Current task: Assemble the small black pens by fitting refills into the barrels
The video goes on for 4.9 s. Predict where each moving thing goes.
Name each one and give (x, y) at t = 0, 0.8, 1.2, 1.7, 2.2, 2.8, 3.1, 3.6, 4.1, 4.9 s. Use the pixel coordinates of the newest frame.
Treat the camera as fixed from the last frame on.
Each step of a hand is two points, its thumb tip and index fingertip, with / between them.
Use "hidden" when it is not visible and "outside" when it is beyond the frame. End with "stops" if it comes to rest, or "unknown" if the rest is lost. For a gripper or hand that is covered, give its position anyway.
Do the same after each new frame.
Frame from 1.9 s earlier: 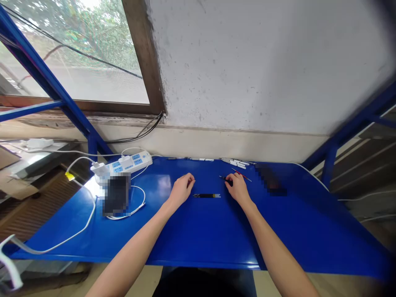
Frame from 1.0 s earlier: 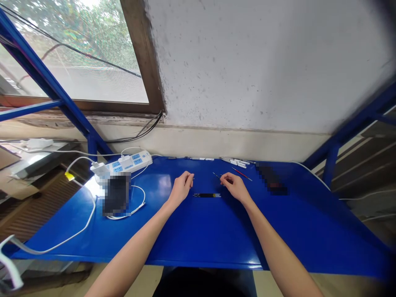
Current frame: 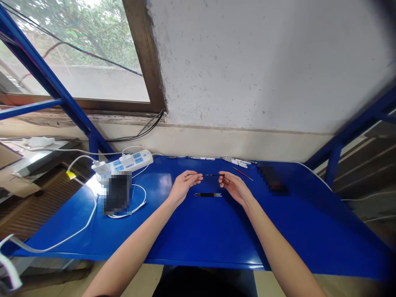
thin dark pen refill: (215, 175) (212, 177) (210, 180) (209, 186) (207, 189) (205, 190) (205, 189) (205, 189) hidden hidden
left hand: (199, 175)/(197, 174) (202, 178)/(201, 177) (204, 179)/(202, 181) (201, 184)/(201, 187) (195, 181)/(196, 183) (185, 175)/(187, 171) (185, 176)/(188, 175) (166, 172)/(163, 165) (132, 186)/(107, 179) (150, 176)/(140, 164)
right hand: (225, 175)/(220, 173) (221, 177)/(214, 175) (219, 179)/(211, 178) (213, 186)/(211, 182) (210, 197)/(207, 190) (211, 192)/(208, 187) (217, 183)/(214, 180) (211, 190)/(210, 184) (211, 190)/(210, 184) (222, 178)/(220, 175)

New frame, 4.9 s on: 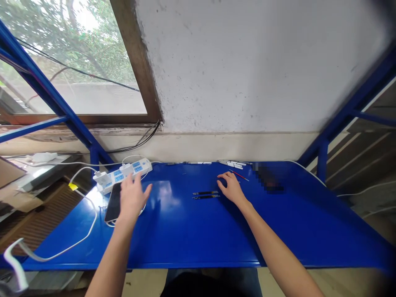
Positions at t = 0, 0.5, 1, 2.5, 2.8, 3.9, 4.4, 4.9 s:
thin dark pen refill: (228, 179) (227, 179) (226, 181) (210, 176) stops
left hand: (150, 183)/(140, 172) (183, 174)/(184, 173) (195, 178)/(196, 181) (198, 177)/(196, 176) (199, 178)/(197, 177) unknown
right hand: (219, 181)/(217, 177) (232, 180)/(231, 178) (230, 181)/(229, 182) (219, 177)/(216, 175) stops

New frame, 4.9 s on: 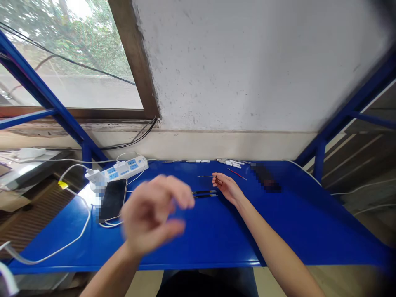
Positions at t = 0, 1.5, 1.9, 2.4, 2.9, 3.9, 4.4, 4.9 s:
right hand: (218, 176)/(213, 175) (207, 193)/(204, 189) (209, 190)/(206, 186) (207, 191)/(203, 187) (206, 192)/(204, 186) (208, 191)/(206, 186) (211, 190)/(209, 185) (212, 190)/(210, 186)

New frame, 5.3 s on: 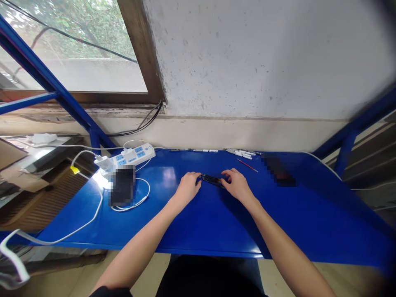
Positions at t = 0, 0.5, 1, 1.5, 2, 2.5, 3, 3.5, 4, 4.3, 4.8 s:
bunch of black pen refills: (212, 180) (212, 179) (209, 178) (209, 177) (221, 172) (227, 175) (222, 174) stops
red pen refill: (247, 165) (247, 165) (247, 165) (247, 165) (247, 165) (247, 165) (248, 166) (248, 164) (222, 166) (219, 163) (220, 157)
left hand: (199, 180)/(202, 175) (199, 180)/(202, 174) (204, 185)/(205, 172) (204, 184)/(204, 170) (194, 176)/(192, 165) (190, 172)/(189, 162) (188, 175)/(190, 173) (190, 172)/(193, 173) (199, 168)/(198, 167) (194, 162)/(194, 169) (195, 163)/(195, 170)
right hand: (222, 180)/(220, 175) (221, 179)/(218, 175) (210, 185)/(207, 173) (208, 186)/(209, 172) (218, 179)/(221, 166) (234, 170)/(235, 159) (249, 169)/(251, 167) (252, 166)/(251, 168) (227, 169)/(227, 173) (226, 169)/(225, 172) (229, 163)/(228, 166)

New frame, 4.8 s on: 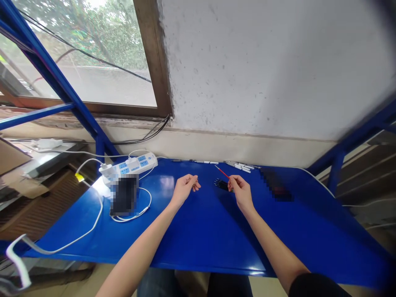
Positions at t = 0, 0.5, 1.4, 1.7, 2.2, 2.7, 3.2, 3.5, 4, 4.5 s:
red pen refill: (223, 172) (230, 170) (228, 178) (225, 180) (224, 179) (220, 180) (217, 183) (214, 186) (210, 198) (210, 198)
left hand: (198, 175)/(197, 183) (199, 177)/(198, 180) (204, 179)/(202, 185) (201, 179)/(199, 178) (199, 177)/(200, 181) (202, 181)/(200, 179) (203, 182)/(201, 179) (205, 183)/(204, 183) (202, 196)/(202, 197) (196, 189)/(198, 189)
right hand: (230, 177)/(228, 179) (237, 173)/(235, 174) (235, 179)/(232, 181) (233, 179)/(231, 182) (234, 178)/(232, 177) (232, 181)/(228, 177) (230, 183)/(225, 179) (226, 185)/(220, 182) (217, 197)/(215, 199) (216, 198)/(213, 198)

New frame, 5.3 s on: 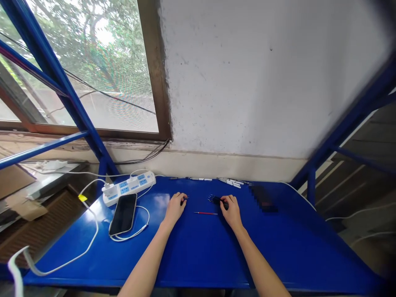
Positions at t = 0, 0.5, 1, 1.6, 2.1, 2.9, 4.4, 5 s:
thin dark pen refill: hidden hidden hidden (218, 202) (215, 200) (212, 196) (210, 199) (209, 199)
left hand: (184, 200)/(187, 199) (184, 201)/(188, 200) (185, 201)/(188, 201) (193, 200)/(195, 203) (197, 199)/(197, 198) (196, 197)/(196, 198) (202, 201)/(200, 200) (201, 200)/(199, 200)

